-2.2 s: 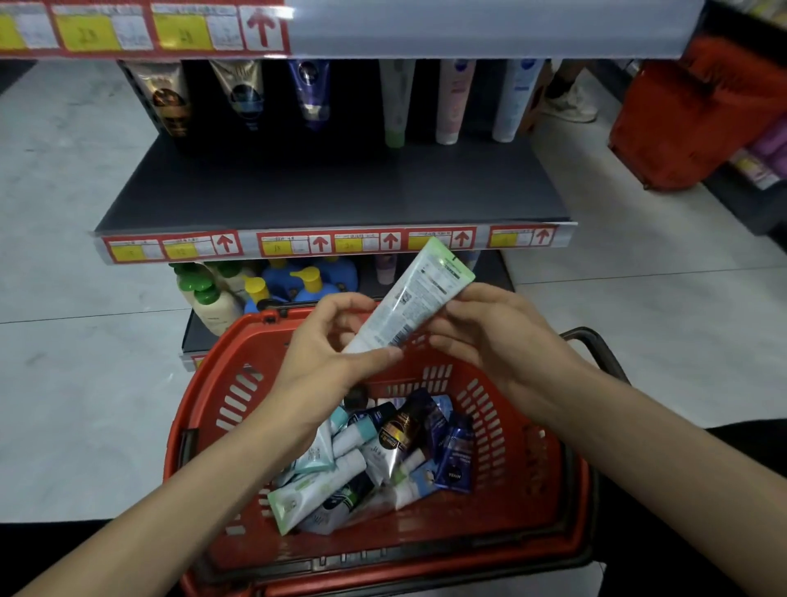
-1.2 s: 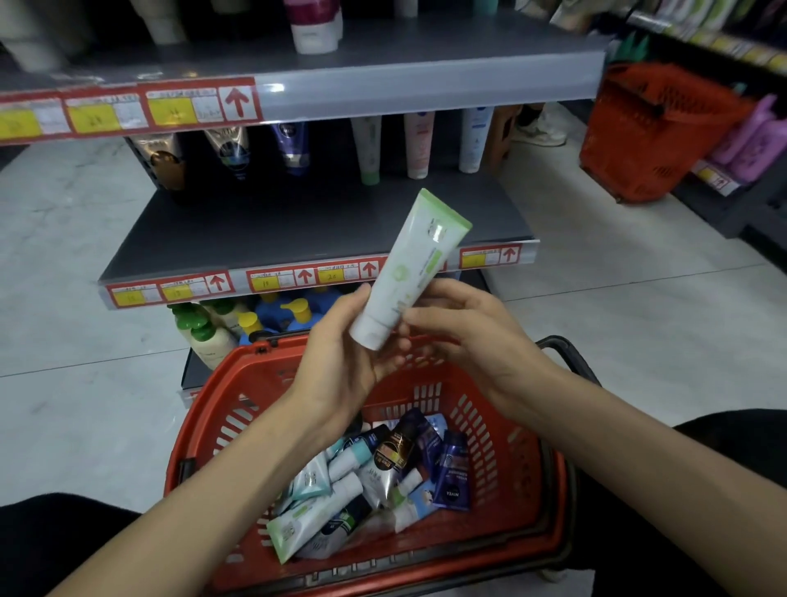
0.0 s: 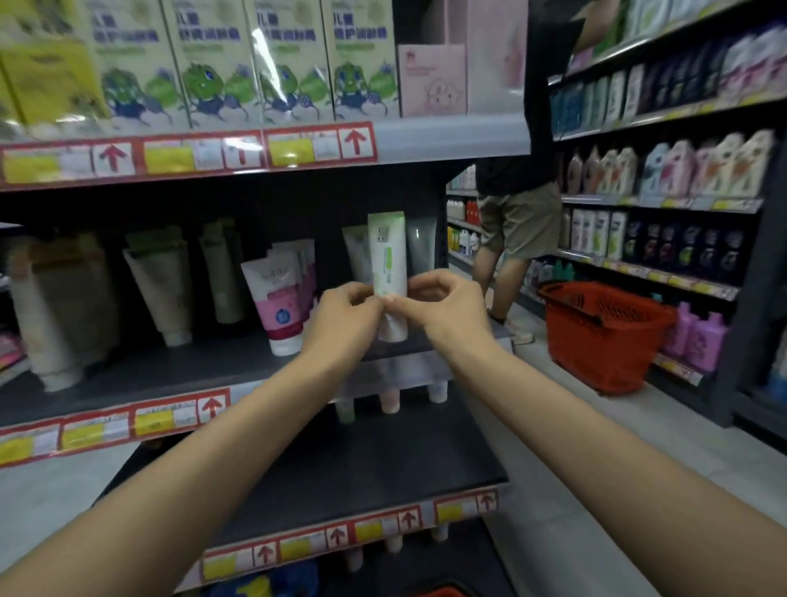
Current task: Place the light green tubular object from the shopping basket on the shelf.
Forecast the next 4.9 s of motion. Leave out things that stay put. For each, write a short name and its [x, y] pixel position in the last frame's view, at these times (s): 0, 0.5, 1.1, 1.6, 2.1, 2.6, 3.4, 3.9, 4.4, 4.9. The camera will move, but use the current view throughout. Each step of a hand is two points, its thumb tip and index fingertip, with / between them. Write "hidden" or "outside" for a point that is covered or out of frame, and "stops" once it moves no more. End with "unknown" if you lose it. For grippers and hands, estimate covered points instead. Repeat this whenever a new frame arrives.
white and light green tube: [389, 273] [373, 247] [368, 256] [369, 272] stops
white and light green tube: hidden hidden hidden hidden hidden outside outside outside outside [307, 587]
left hand: [383, 299]/[393, 290] [368, 275]/[363, 270] [371, 285]/[360, 282] [355, 286]/[361, 281] [338, 435]/[354, 408] outside outside outside outside outside/[304, 588]
right hand: [382, 300]/[406, 288] [379, 267]/[382, 265] [384, 284]/[381, 288] [378, 283]/[399, 268] [343, 453]/[362, 413] outside outside outside [367, 568]/[352, 565] outside/[347, 576]

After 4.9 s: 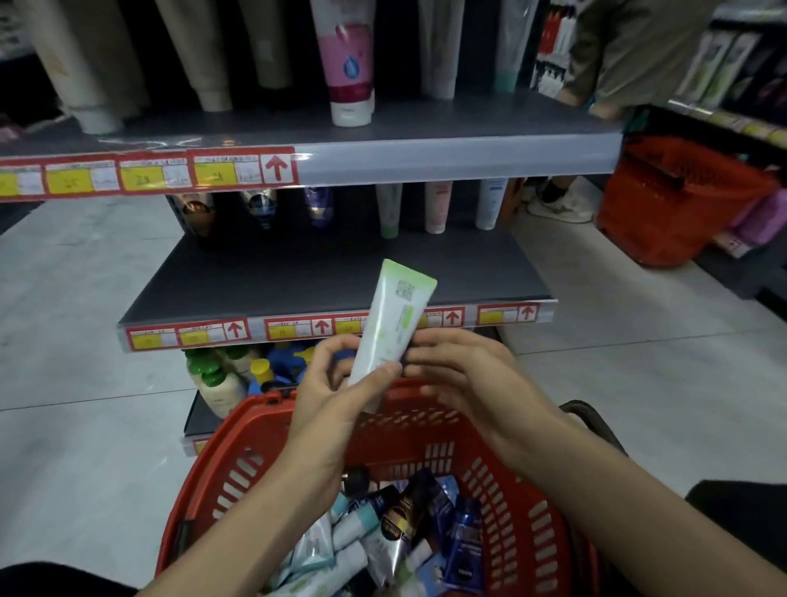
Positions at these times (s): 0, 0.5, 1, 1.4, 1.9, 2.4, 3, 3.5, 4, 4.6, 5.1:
white and light green tube: [390, 330] [403, 321] [457, 246] outside [459, 0] [439, 22] [440, 61] stops
white and light green tube: [330, 575] [330, 575] [330, 575] [330, 575] [330, 575] [330, 575] [330, 575] [330, 575] [330, 575] [330, 575] outside
left hand: [399, 363]/[373, 342] [416, 366]/[382, 332] [440, 281]/[443, 256] [495, 35]/[485, 29] [473, 19]/[441, 30] [445, 59]/[416, 62] [454, 23]/[439, 19] [409, 226]/[401, 207] [310, 440]/[308, 427] [273, 458]/[276, 450] [289, 426]/[293, 422]
right hand: [421, 353]/[413, 337] [419, 350]/[424, 334] [460, 272]/[470, 263] [520, 33]/[520, 11] [473, 51]/[467, 31] [451, 77]/[453, 59] [493, 9]/outside [418, 238]/[412, 188] [363, 474]/[352, 457] outside/[281, 569] outside/[278, 595]

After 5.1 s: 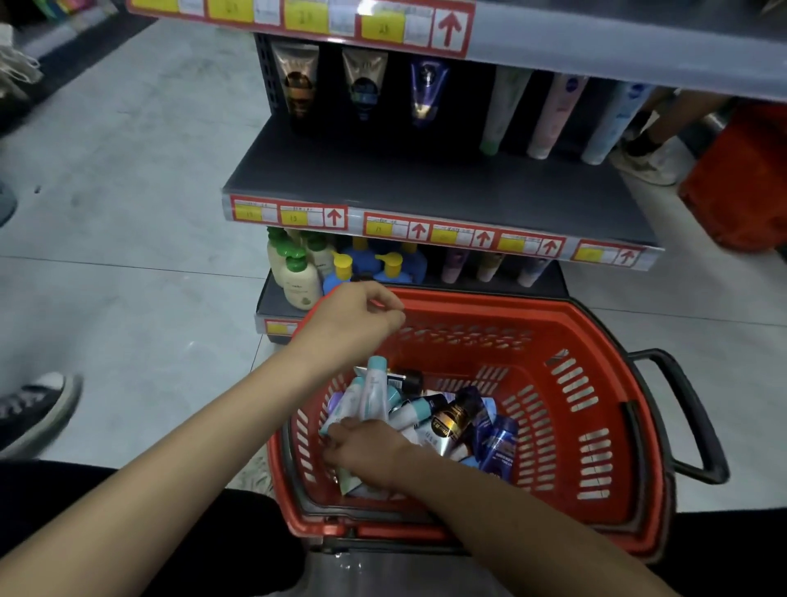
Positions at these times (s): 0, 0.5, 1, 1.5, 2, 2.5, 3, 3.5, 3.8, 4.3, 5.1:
white and light green tube: [349, 478] [410, 420] [507, 294] [543, 270] [559, 255] [628, 230] outside outside outside outside outside
left hand: [402, 310]/[404, 309] [407, 303]/[415, 302] [471, 277]/[502, 309] [542, 289]/[524, 276] [550, 284]/[527, 258] [579, 231]/[608, 245] [726, 84]/[768, 65] outside outside outside [574, 224]/[578, 203]
right hand: [357, 464]/[338, 458] [422, 389]/[431, 380] [571, 261]/[572, 259] [588, 272]/[572, 248] [578, 301]/[572, 247] [623, 268]/[626, 244] [786, 83]/outside outside outside outside [656, 234]/[666, 193]

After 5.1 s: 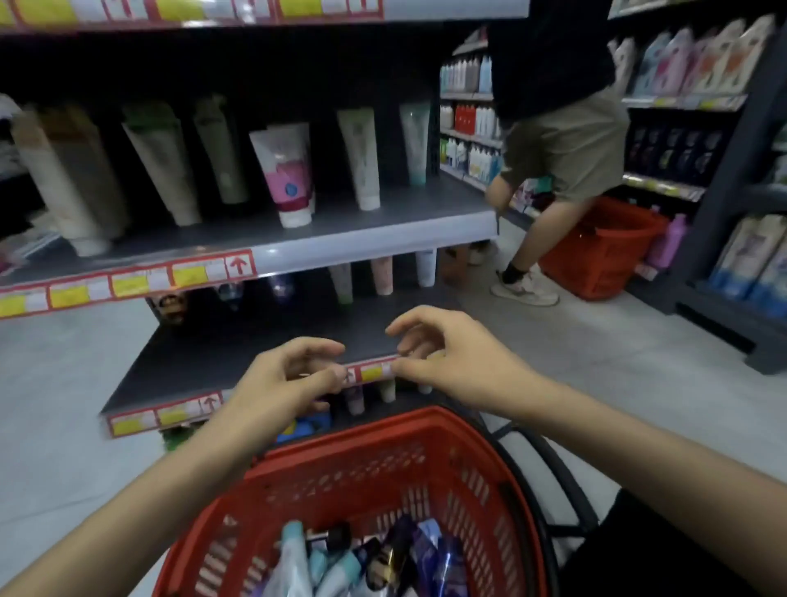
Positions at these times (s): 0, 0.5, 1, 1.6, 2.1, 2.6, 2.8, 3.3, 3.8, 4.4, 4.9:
white and light green tube: outside outside outside [341, 499] [355, 412] [361, 415] [366, 421] [365, 386] [399, 349] [382, 169] [368, 160]
left hand: [341, 373]/[345, 356] [305, 503]/[312, 491] [289, 500]/[297, 490] [301, 448]/[312, 447] [330, 429]/[363, 445] [362, 455]/[338, 426] [365, 452]/[344, 423] [342, 399]/[368, 401] [372, 369]/[379, 362] [381, 192]/[375, 179] [378, 168]/[357, 174]
right hand: [391, 365]/[390, 336] [379, 574]/[372, 559] outside [358, 467]/[363, 460] [388, 387]/[385, 383] [394, 441]/[380, 412] [401, 447]/[384, 409] [378, 401]/[377, 388] [397, 367]/[411, 359] [391, 195]/[395, 179] [378, 172]/[379, 163]

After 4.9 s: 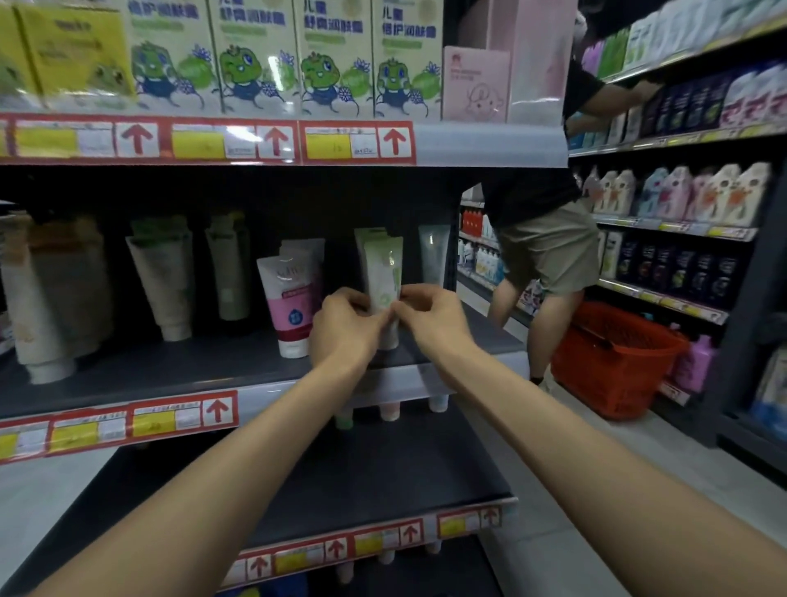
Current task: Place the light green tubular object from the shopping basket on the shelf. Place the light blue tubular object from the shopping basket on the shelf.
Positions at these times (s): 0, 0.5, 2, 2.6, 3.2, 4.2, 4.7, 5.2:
left hand: [395, 299]/[372, 302] [386, 306]/[350, 287] outside outside outside outside outside outside
right hand: [395, 302]/[396, 290] [402, 311]/[410, 299] outside outside outside outside outside outside

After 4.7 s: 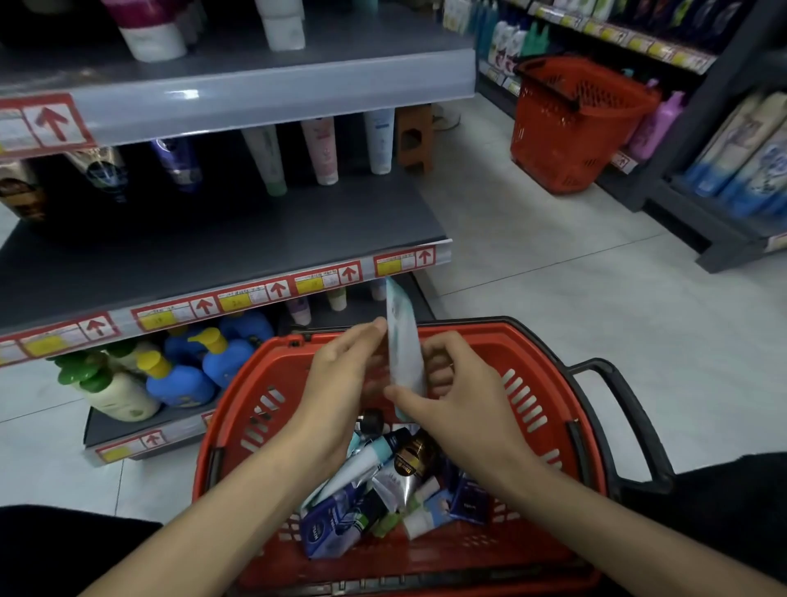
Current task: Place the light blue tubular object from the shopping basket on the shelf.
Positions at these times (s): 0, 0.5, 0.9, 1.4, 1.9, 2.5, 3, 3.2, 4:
light blue tube with teal cap: [405, 347] [405, 296] [413, 88] outside outside outside outside outside hidden
left hand: [379, 321]/[401, 326] [386, 322]/[390, 298] [408, 157]/[380, 133] outside outside outside outside outside [299, 393]/[315, 383]
right hand: [385, 387]/[413, 358] [401, 341]/[415, 300] [434, 175]/[418, 119] outside outside outside outside outside [365, 432]/[355, 415]

